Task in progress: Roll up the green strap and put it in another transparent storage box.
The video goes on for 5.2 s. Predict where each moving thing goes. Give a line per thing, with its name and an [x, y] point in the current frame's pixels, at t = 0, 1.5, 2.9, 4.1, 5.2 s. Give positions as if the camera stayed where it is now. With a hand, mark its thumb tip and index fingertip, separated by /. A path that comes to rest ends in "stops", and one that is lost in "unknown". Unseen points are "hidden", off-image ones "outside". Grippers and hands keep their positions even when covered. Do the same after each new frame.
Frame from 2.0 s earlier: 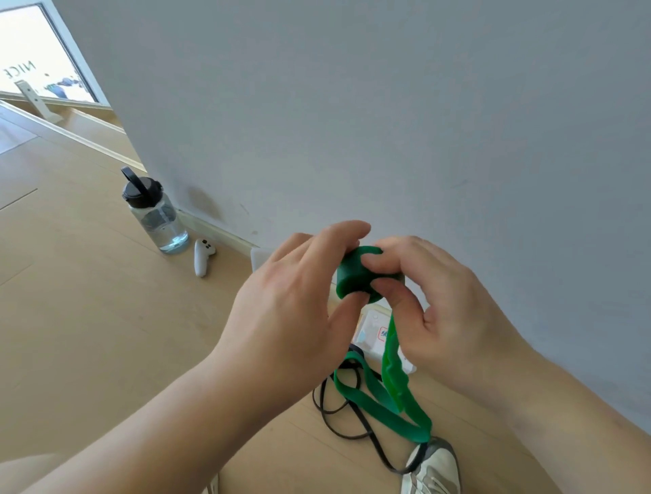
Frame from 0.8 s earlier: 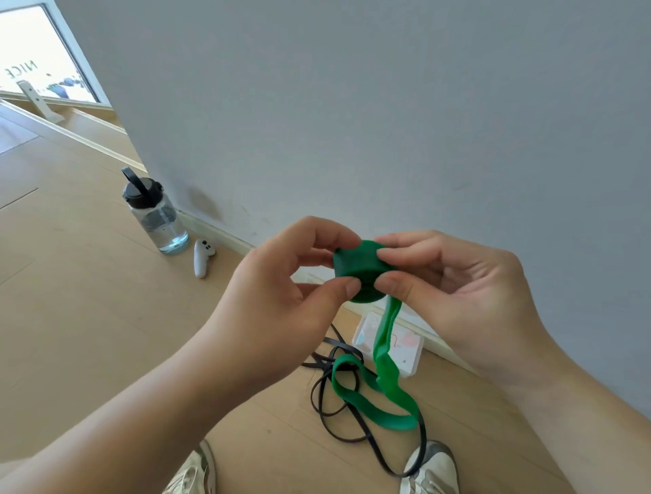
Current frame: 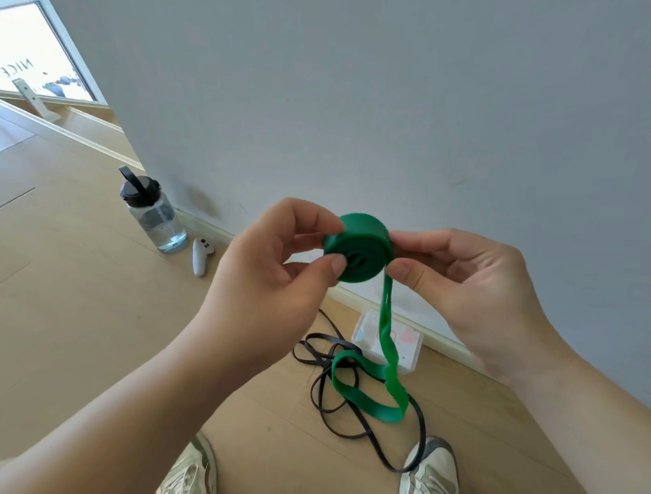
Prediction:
green strap: [358, 249] [370, 275] [366, 268] [365, 283] [365, 254]
left hand: [339, 263]/[341, 235] [361, 293]/[345, 256] [351, 275]/[367, 246] [368, 291]/[341, 273] [346, 269]/[351, 219]
right hand: [396, 272]/[392, 240] [394, 288]/[396, 250] [388, 272]/[379, 251] [397, 278]/[365, 259] [404, 261]/[394, 219]

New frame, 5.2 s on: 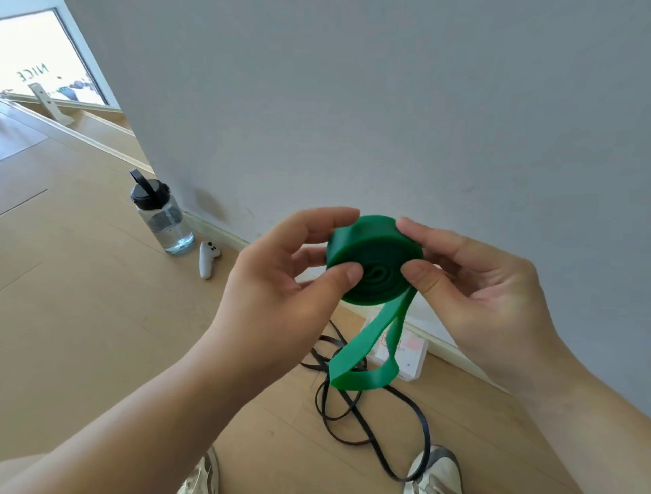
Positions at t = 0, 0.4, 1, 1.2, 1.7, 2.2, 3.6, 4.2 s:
green strap: [373, 262] [380, 304] [382, 288] [373, 280] [379, 292] [383, 266] [380, 266] [387, 279]
left hand: [355, 276]/[360, 227] [367, 298]/[365, 272] [364, 292]/[364, 255] [351, 283]/[362, 249] [365, 296]/[361, 264] [355, 273]/[361, 248] [347, 274]/[354, 240] [349, 277]/[377, 240]
right hand: [412, 269]/[403, 227] [396, 294]/[386, 263] [411, 275]/[384, 253] [400, 277]/[396, 239] [404, 283]/[373, 270] [416, 263]/[418, 231] [417, 283]/[422, 231] [415, 278]/[427, 243]

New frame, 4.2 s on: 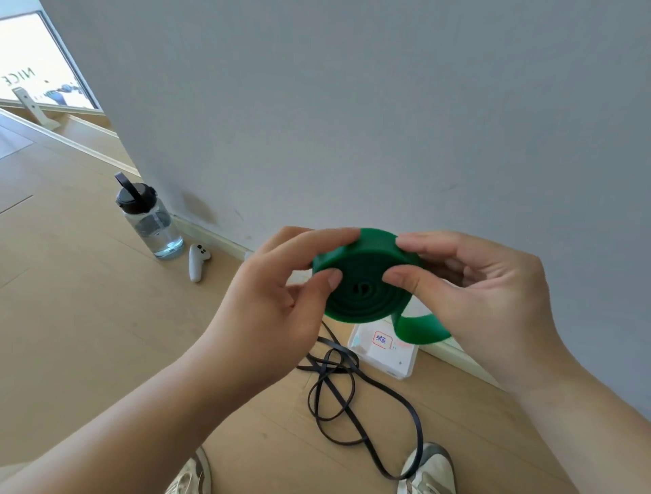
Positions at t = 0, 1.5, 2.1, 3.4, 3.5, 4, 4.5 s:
green strap: [364, 277] [356, 280] [383, 284] [398, 354] [402, 355] [417, 368] [432, 356]
transparent storage box with label: [384, 347] [384, 347] [384, 347] [384, 347] [384, 347] [384, 347] [412, 316]
left hand: [327, 277]/[353, 239] [332, 271]/[341, 234] [362, 280]/[352, 260] [366, 341]/[369, 331] [368, 348]/[375, 336] [374, 366]/[381, 346] [387, 349]/[383, 340]
right hand: [391, 276]/[401, 240] [398, 265]/[397, 232] [404, 269]/[409, 255] [404, 342]/[404, 333] [410, 343]/[409, 335] [428, 354]/[423, 344] [448, 346]/[444, 335]

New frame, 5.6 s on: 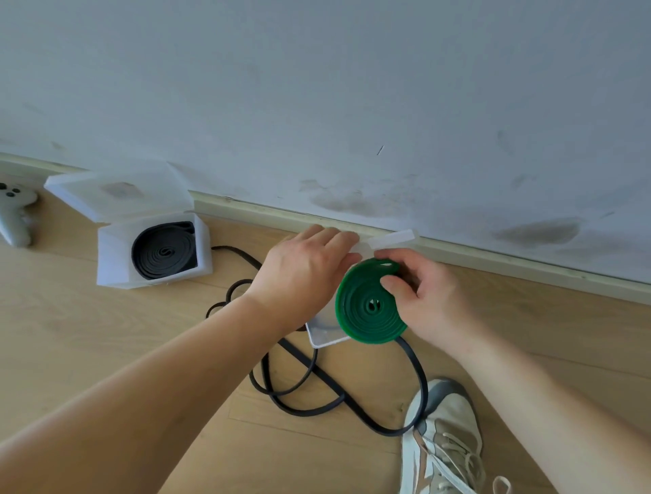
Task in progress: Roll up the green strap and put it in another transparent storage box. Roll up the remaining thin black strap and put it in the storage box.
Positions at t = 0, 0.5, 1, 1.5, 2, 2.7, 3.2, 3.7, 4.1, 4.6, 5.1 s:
green strap: [372, 303] [360, 298] [323, 306] [333, 323] [338, 320] [338, 327] [340, 330] [341, 332] [359, 307] [365, 287] hidden
transparent storage box with label: [348, 293] [326, 296] [315, 297] [330, 303] [333, 304] [333, 304] [333, 304] [340, 308] [362, 288] [372, 269] [364, 279]
left hand: [354, 250]/[347, 239] [296, 263]/[305, 256] [308, 341]/[290, 294] [303, 348]/[299, 304] [336, 335]/[325, 312] [332, 344]/[333, 292] [334, 346]/[334, 298] [312, 318]/[276, 270] [340, 281]/[304, 247] [334, 288]/[329, 253] [296, 337]/[292, 299]
right hand: [388, 277]/[376, 255] [385, 277]/[378, 258] [342, 281]/[335, 266] [350, 299]/[346, 289] [352, 296]/[347, 292] [342, 353]/[339, 294] [343, 349]/[339, 289] [360, 297]/[386, 262] [372, 268]/[419, 236] [386, 304]/[416, 275] [329, 338]/[329, 315]

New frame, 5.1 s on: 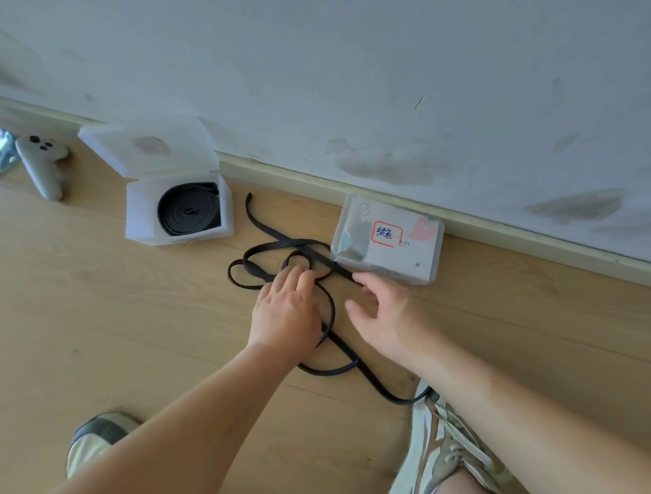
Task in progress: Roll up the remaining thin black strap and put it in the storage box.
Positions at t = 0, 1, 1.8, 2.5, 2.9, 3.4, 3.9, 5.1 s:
thin black strap: [330, 334] [270, 309] hidden hidden hidden hidden hidden hidden
left hand: [315, 301]/[311, 264] [279, 283]/[281, 266] outside unknown
right hand: [348, 302]/[349, 281] [303, 285]/[304, 252] [55, 285]/[42, 244] unknown

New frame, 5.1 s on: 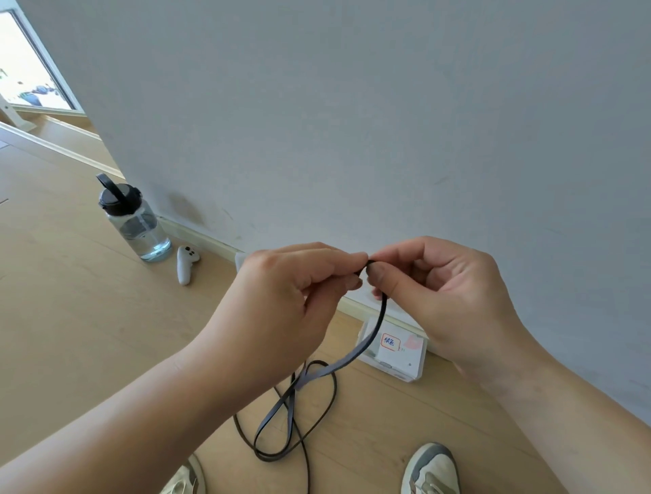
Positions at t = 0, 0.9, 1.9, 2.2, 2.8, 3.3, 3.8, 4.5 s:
thin black strap: [346, 359] [344, 353] [329, 360] [337, 373] [338, 348] [348, 341] [351, 338] [339, 337]
left hand: [342, 276]/[364, 257] [342, 269]/[349, 257] [338, 280]/[344, 272] [333, 262]/[344, 250] [341, 271]/[314, 283] [342, 265]/[354, 241] [335, 259]/[335, 257] [333, 264]/[352, 258]
right hand: [373, 271]/[372, 263] [373, 275]/[361, 262] [360, 276]/[354, 269] [361, 271]/[356, 261] [358, 273]/[343, 256] [365, 271]/[366, 256] [374, 264]/[365, 246] [366, 274]/[372, 256]

